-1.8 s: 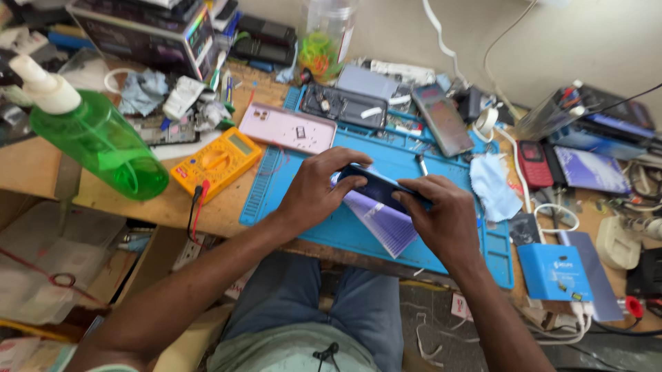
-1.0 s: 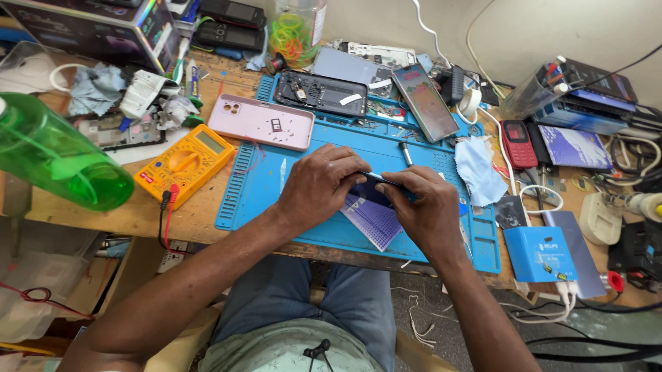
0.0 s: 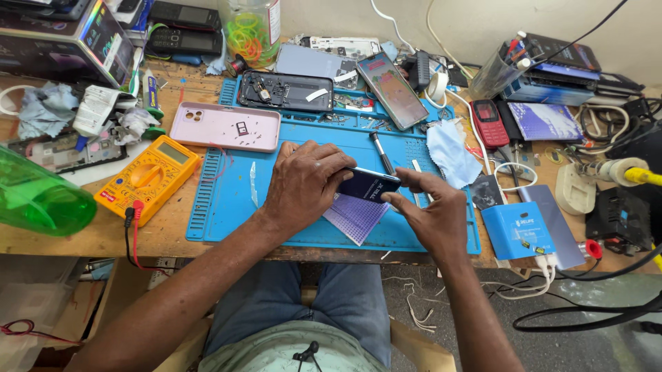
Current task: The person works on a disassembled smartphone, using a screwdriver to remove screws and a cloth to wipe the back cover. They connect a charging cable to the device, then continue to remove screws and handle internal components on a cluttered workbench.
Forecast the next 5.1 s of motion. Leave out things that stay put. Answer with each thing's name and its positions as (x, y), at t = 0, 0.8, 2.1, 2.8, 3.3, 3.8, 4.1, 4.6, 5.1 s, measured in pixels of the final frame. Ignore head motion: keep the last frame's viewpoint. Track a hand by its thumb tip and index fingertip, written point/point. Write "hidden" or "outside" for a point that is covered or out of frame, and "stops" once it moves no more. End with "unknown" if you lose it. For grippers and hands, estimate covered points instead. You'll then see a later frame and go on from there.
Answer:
blue smartphone with black JK REAL screen: (362, 185) (348, 174) (323, 184) (338, 182) (340, 181) (355, 156) (289, 169) (177, 206) (148, 284)
left hand: (353, 175)/(352, 167) (348, 159)/(353, 145) (313, 174)/(315, 163) (314, 170)/(316, 159) (310, 168)/(312, 156) (318, 175)/(293, 124) (289, 188)/(290, 163) (158, 204)/(170, 192) (127, 271)/(135, 249)
right hand: (385, 194)/(396, 167) (366, 166)/(367, 142) (333, 178)/(334, 168) (360, 182)/(364, 169) (377, 187)/(381, 172) (401, 191)/(406, 177) (394, 203)/(392, 189) (386, 153)/(386, 144) (141, 122)/(132, 111)

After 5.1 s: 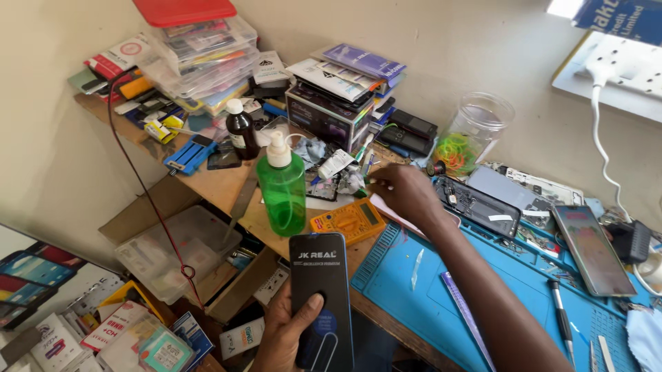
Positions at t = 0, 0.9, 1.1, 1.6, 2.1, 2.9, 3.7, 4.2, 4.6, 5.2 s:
blue smartphone with black JK REAL screen: (321, 302) (423, 281) (426, 272) (440, 291) (444, 302) (466, 265) (460, 254) (470, 274) (470, 279) (477, 279)
small crumpled grey cloth: (359, 183) (443, 278) (445, 306) (455, 335) (490, 264) (479, 323) (467, 317) (473, 332) (478, 303) (479, 325)
left hand: (320, 284)/(322, 270) (433, 292)/(425, 257) (439, 287)/(429, 253) (450, 306)/(445, 270) (458, 323)/(456, 281) (447, 282)/(460, 249) (461, 267)/(462, 253) (471, 278)/(472, 266) (474, 282)/(476, 271) (475, 281)/(479, 272)
right hand: (370, 187)/(368, 177) (453, 278)/(457, 276) (453, 304)/(454, 305) (461, 317)/(461, 323) (498, 271)/(498, 272) (490, 327)/(489, 324) (476, 319)/(477, 315) (482, 323)/(479, 325) (488, 301)/(487, 311) (488, 321)/(486, 327)

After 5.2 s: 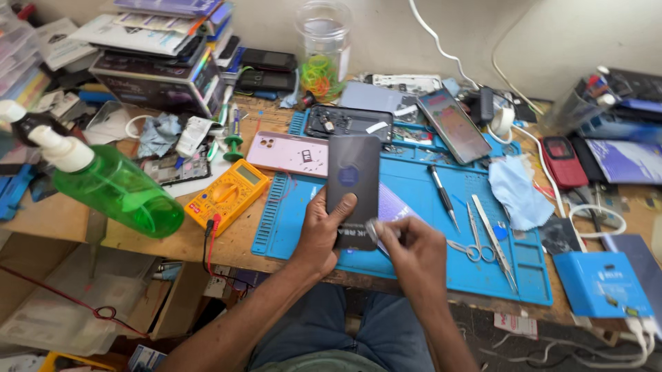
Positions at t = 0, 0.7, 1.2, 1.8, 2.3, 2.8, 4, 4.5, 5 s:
blue smartphone with black JK REAL screen: (354, 191) (346, 192) (353, 197) (346, 192) (344, 199) (346, 202) (348, 212) stops
small crumpled grey cloth: (373, 229) (369, 233) (374, 203) (408, 231) (382, 245) (378, 239) (370, 197) (367, 215) (375, 186)
left hand: (351, 194)/(354, 183) (351, 198)/(352, 185) (354, 196)/(356, 183) (351, 198)/(350, 177) (358, 204)/(350, 184) (361, 206)/(356, 194) (361, 208)/(358, 189) (358, 205)/(355, 189) (361, 211)/(360, 189)
right hand: (375, 224)/(379, 228) (373, 228)/(376, 226) (375, 188)/(377, 195) (407, 230)/(407, 221) (374, 243)/(378, 231) (372, 231)/(373, 231) (369, 196)/(377, 200) (363, 209)/(372, 217) (369, 182)/(382, 191)

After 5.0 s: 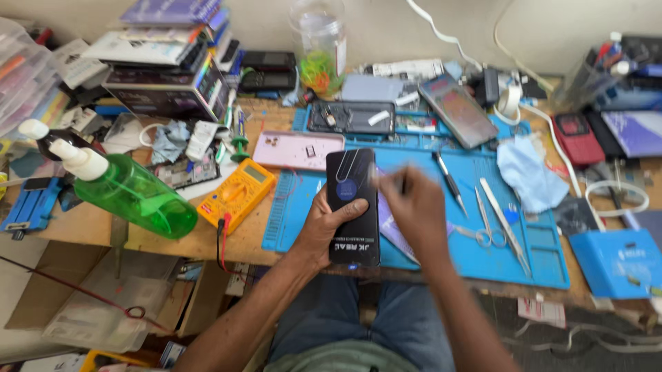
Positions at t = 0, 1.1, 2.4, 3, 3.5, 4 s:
blue smartphone with black JK REAL screen: (353, 207) (387, 200) (390, 206) (371, 172) (375, 197) (377, 190)
small crumpled grey cloth: (379, 181) (431, 196) hidden hidden hidden hidden
left hand: (365, 206)/(364, 185) (388, 181)/(388, 167) (381, 190)/(395, 181) (320, 137)/(333, 130) (322, 197)/(326, 185) (323, 200)/(322, 192)
right hand: (372, 177)/(386, 186) (415, 199)/(420, 181) (429, 189)/(426, 170) (405, 203)/(420, 158) (428, 198)/(437, 170) (422, 210)/(433, 183)

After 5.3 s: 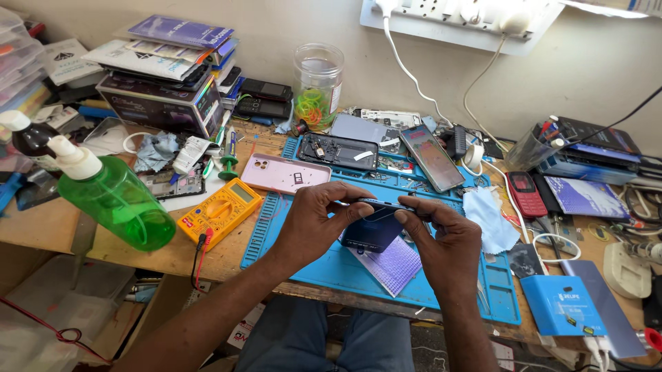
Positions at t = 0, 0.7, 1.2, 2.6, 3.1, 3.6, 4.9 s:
blue smartphone with black JK REAL screen: (373, 225) (377, 227) (377, 227) (405, 229) (375, 242) (338, 301) (331, 339)
left hand: (371, 210)/(372, 198) (375, 207)/(377, 198) (370, 208)/(378, 197) (306, 215)/(312, 195) (334, 253)/(340, 218) (323, 281)/(336, 263) (341, 352)/(330, 304)
right hand: (397, 217)/(402, 199) (389, 214)/(396, 196) (391, 216)/(396, 200) (427, 240)/(421, 227) (397, 246)/(398, 228) (355, 301)/(349, 283) outside

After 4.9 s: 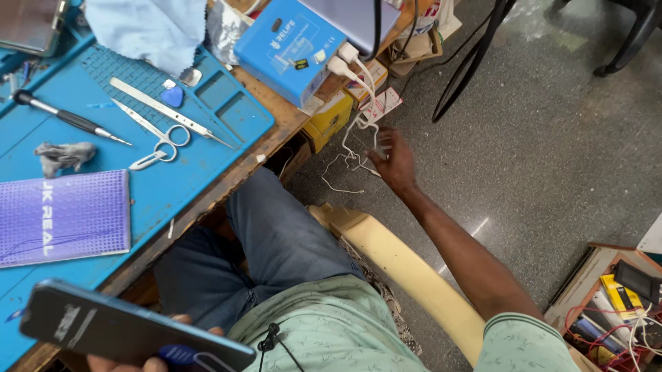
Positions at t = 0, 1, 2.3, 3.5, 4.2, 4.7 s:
blue smartphone with black JK REAL screen: (134, 333) (327, 256) (56, 347) (99, 291) (83, 243) outside
white multi-head charging cable: (364, 109) (355, 70) (498, 162) (310, 283) (318, 278) (214, 231)
left hand: (148, 336)/(107, 302) (292, 282)/(287, 212) (186, 269)/(144, 220) (101, 324)/(63, 256) (115, 285)/(16, 225) outside
right hand: (366, 150)/(379, 137) (408, 269)/(386, 244) outside/(643, 46) (256, 278)/(239, 257) (262, 265)/(242, 230) (375, 159)/(370, 147)

